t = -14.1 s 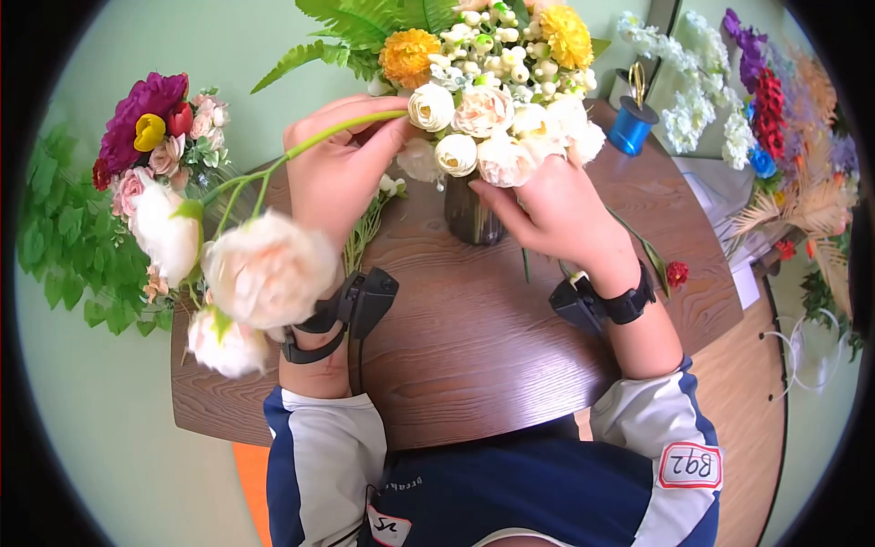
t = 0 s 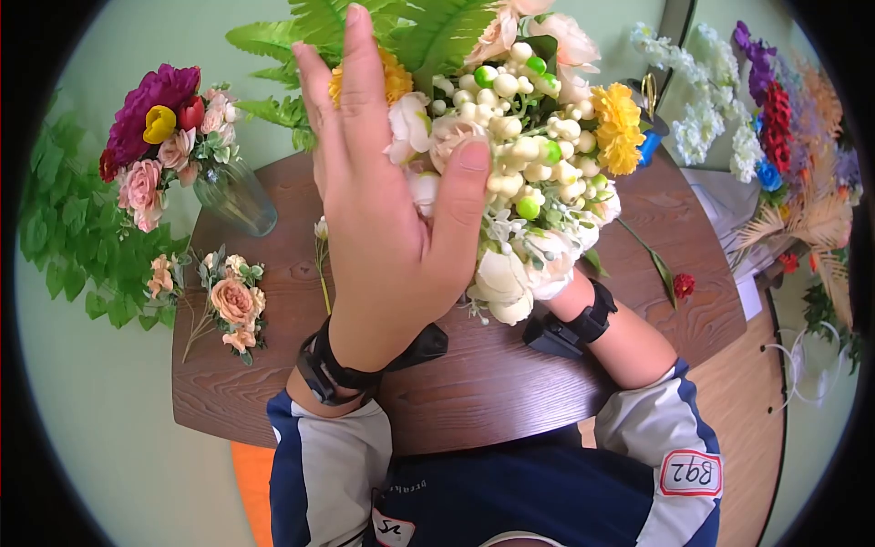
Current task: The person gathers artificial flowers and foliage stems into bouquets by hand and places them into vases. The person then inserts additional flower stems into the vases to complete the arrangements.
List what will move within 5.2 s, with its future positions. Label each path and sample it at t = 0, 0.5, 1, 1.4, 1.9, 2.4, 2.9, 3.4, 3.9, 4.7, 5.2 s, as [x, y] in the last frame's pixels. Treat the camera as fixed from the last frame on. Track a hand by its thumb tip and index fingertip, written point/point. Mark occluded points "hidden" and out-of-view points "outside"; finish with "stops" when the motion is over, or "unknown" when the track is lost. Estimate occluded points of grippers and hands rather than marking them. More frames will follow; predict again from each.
dark glass vase with white and yellow bouquet: hidden hidden [507, 142] [520, 145] [528, 136] [616, 95] [670, 98] [656, 108] [648, 106] stops
white bud sprig with yellow-green stem: hidden hidden hidden [397, 124] [397, 124] [397, 124] [397, 124] [397, 124] [397, 124] [429, 129] [446, 132]
left hand: [516, 121]/[396, 6] [517, 239]/[364, 18] [409, 96]/[374, 10] [188, 152]/[197, 137] [261, 138]/[252, 139] [258, 135]/[251, 139] [240, 138]/[234, 145] [248, 135]/[243, 142] [268, 142]/[261, 152] [165, 182]/[175, 188] [140, 203]/[156, 203]

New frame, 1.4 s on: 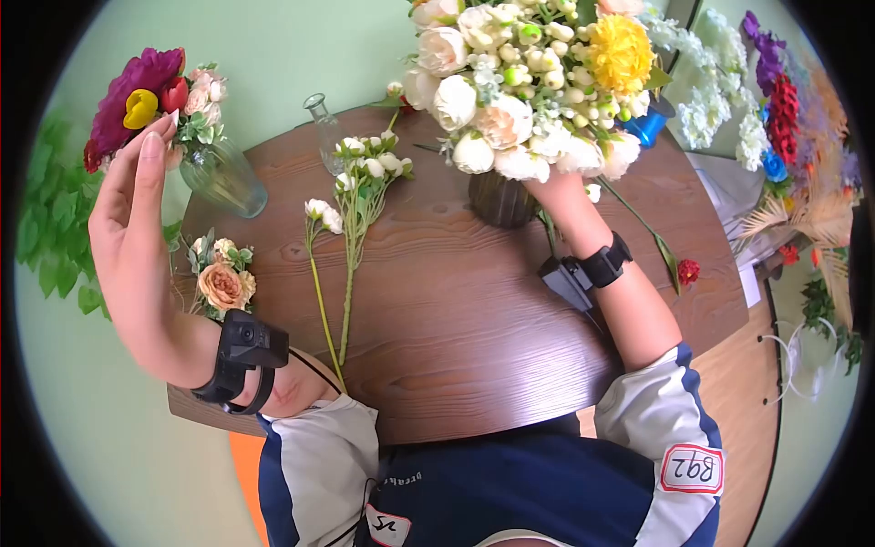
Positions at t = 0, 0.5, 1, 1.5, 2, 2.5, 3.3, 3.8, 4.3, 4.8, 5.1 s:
dark glass vase with white and yellow bouquet: [522, 116] [531, 108] [630, 66] [681, 77] [665, 87] [657, 85] stops
white bud sprig with yellow-green stem: [394, 98] [394, 98] [394, 98] [394, 98] [394, 98] [394, 98] [428, 103] [444, 106] [494, 212] [489, 206] [383, 239]
red carnation stem: hidden [398, 99] [398, 99] [398, 99] [398, 99] [398, 99] hidden hidden hidden [544, 221] [457, 257]
left hand: [157, 133]/[171, 117] [238, 113]/[232, 115] [235, 109]/[230, 115] [216, 115]/[213, 123] [225, 110]/[222, 119] [248, 118]/[242, 129] [142, 168]/[154, 173] [118, 192]/[135, 190] [152, 160]/[170, 162] [195, 140]/[207, 144] [200, 140]/[212, 143]
right hand: [503, 148]/[504, 119] [518, 145]/[515, 123] [587, 74]/[594, 45] [664, 95]/[679, 82] [643, 105]/[660, 90] [635, 100]/[651, 85] [360, 121]/[353, 98] [416, 139]/[426, 113] [517, 222]/[514, 194] [531, 188]/[546, 162] [504, 226]/[499, 183]

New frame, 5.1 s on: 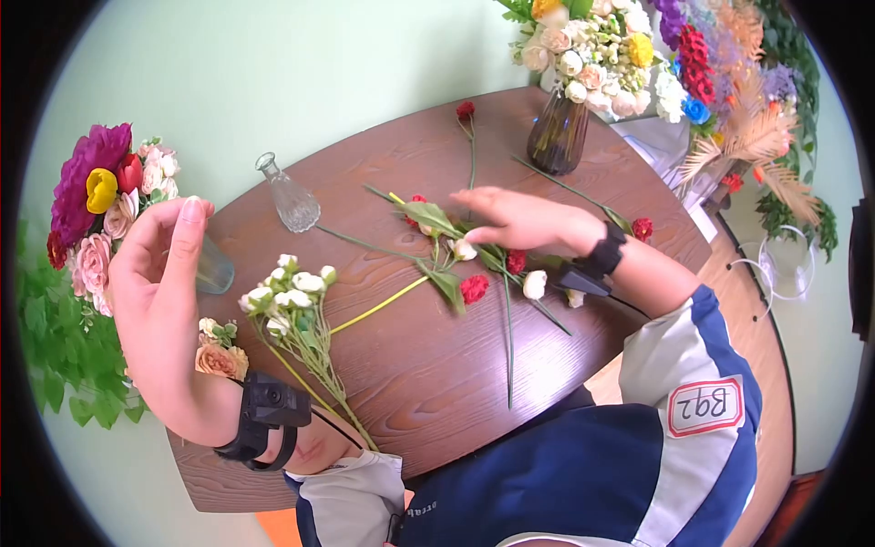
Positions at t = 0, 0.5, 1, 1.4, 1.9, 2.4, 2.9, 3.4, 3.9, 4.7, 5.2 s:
peach rose bunch with grey-green leaves: [219, 356] [219, 356] [219, 356] [219, 356] [219, 356] [178, 347] [185, 422] [180, 335] [230, 350] [278, 370] [259, 391]
white ranunculus bunch: [301, 321] [301, 321] [301, 321] [301, 321] [301, 321] [301, 321] [300, 320] [307, 144] [426, 72] [329, 126] [284, 182]
red carnation stem: [417, 209] [417, 209] [417, 209] [417, 209] [378, 182] [400, 172] stops
red carnation stem: [515, 260] [515, 260] [464, 298] [452, 304] [453, 268] [454, 232] stops
leafy stem with three white buds: [526, 271] [526, 271] [496, 312] [429, 282] [438, 221] [466, 229] stops
left hand: [190, 207]/[197, 212] [296, 179]/[276, 189] [411, 197]/[376, 214] [164, 252]/[159, 254] [194, 431]/[171, 418] [182, 396]/[177, 410] [163, 413]/[168, 409] [213, 330]/[227, 339] [281, 321]/[283, 303] [336, 353]/[329, 359] [328, 353]/[340, 351]
right hand: [474, 236]/[459, 199] [574, 246]/[579, 211] [455, 287]/[442, 248] [524, 361]/[463, 328] [477, 270]/[464, 266] [407, 358]/[387, 347] [340, 413]/[324, 393] [387, 212]/[379, 199] [373, 220]/[357, 195] [373, 280]/[361, 260] [377, 324]/[341, 307]

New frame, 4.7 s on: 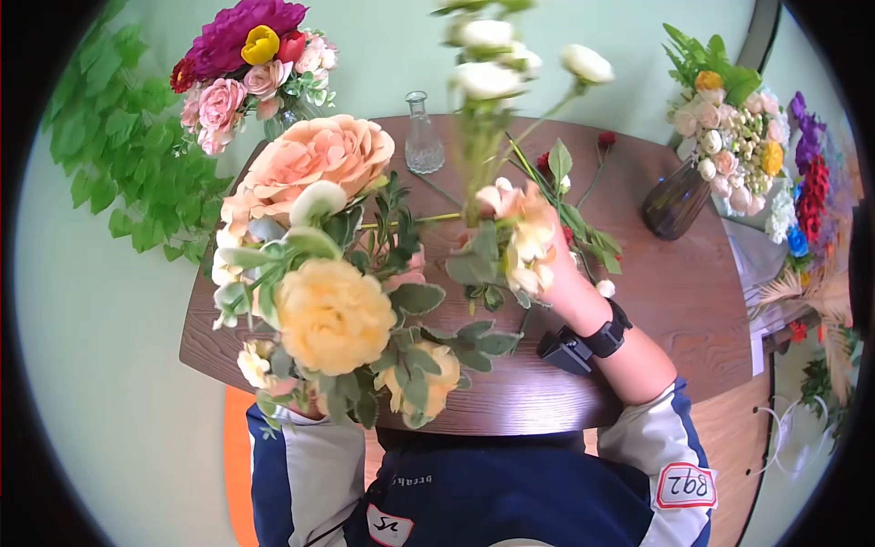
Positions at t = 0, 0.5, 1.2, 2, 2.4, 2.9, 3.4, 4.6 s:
peach rose bunch with grey-green leaves: [349, 273] [326, 280] [318, 283] [313, 250] [328, 251] [330, 306] [355, 238] [292, 302]
white ranunculus bunch: [492, 96] [433, 122] [411, 143] [451, 196] [432, 176] [401, 135] [439, 129] [312, 186]
left hand: [411, 285]/[401, 287] [414, 276]/[420, 283] [416, 267]/[442, 250] [444, 239]/[454, 222] [474, 256]/[479, 235] [447, 271]/[450, 233] [414, 256]/[422, 235] [448, 257]/[427, 251]
right hand: [480, 239]/[479, 217] [463, 278]/[442, 247] [458, 284]/[445, 247] [445, 284]/[431, 257] [439, 282]/[426, 248] [440, 260]/[428, 252] [459, 277]/[435, 256] [425, 294]/[409, 290]

